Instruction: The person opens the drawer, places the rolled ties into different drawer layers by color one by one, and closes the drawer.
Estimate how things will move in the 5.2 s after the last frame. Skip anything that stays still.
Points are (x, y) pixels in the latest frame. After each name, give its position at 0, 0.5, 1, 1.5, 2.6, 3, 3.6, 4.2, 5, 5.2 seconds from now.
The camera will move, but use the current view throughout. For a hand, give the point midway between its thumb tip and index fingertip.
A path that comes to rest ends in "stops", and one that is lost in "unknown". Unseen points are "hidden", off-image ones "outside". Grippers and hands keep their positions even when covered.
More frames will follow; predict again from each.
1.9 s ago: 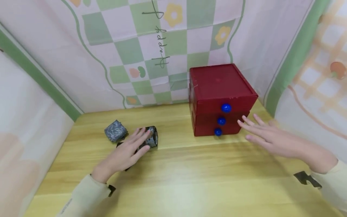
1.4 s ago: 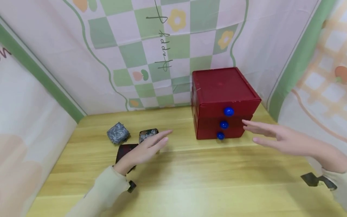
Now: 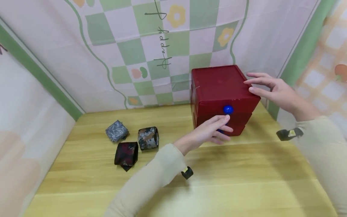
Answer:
red drawer with blue knob: (228, 107) (227, 107) (227, 106) (228, 107) (228, 107) (228, 107) (230, 109) (233, 115) (235, 124) (236, 126)
left hand: (236, 118) (242, 112) (243, 114) (243, 114) (242, 114) (242, 115) (245, 117) (248, 128) (254, 145) (254, 149)
right hand: (256, 86) (250, 90) stops

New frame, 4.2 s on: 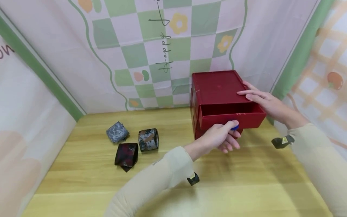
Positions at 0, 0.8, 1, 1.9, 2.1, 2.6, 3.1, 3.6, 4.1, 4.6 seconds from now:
red drawer with blue knob: (232, 117) (234, 126) (235, 128) (236, 132) stops
left hand: (246, 130) (251, 146) (251, 150) (255, 162) (255, 163) (254, 163) (254, 163) (258, 182) (242, 184) (203, 152)

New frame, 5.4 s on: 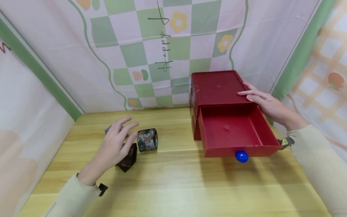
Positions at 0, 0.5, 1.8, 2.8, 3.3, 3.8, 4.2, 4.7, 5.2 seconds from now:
left hand: (145, 129) (131, 136) (129, 142) (129, 146) (130, 150) (130, 151) (131, 156) stops

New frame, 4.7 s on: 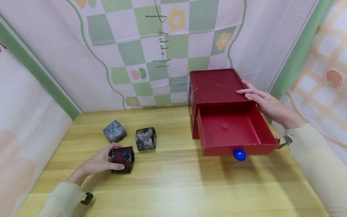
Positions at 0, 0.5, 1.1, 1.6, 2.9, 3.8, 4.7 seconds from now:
dark red patterned rolled tie: (123, 160) (122, 160) (122, 156) (123, 150) (139, 150) (159, 147) (180, 135)
left hand: (130, 156) (130, 156) (132, 153) (130, 143) (148, 142) (169, 141) (188, 123)

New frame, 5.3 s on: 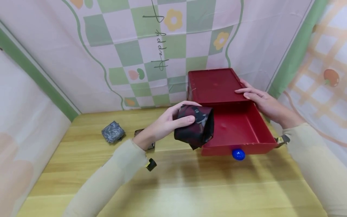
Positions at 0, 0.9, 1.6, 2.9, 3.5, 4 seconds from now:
dark red patterned rolled tie: (194, 126) (233, 114) (235, 118) (235, 125) stops
left hand: (205, 112) (244, 106) (244, 110) (241, 114) (240, 113) (241, 116)

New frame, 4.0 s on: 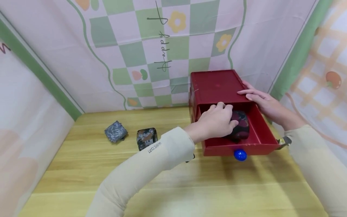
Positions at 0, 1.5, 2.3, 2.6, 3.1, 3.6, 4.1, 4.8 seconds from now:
left hand: (243, 116) (240, 122) (261, 157) (254, 174) (260, 175) (266, 161) stops

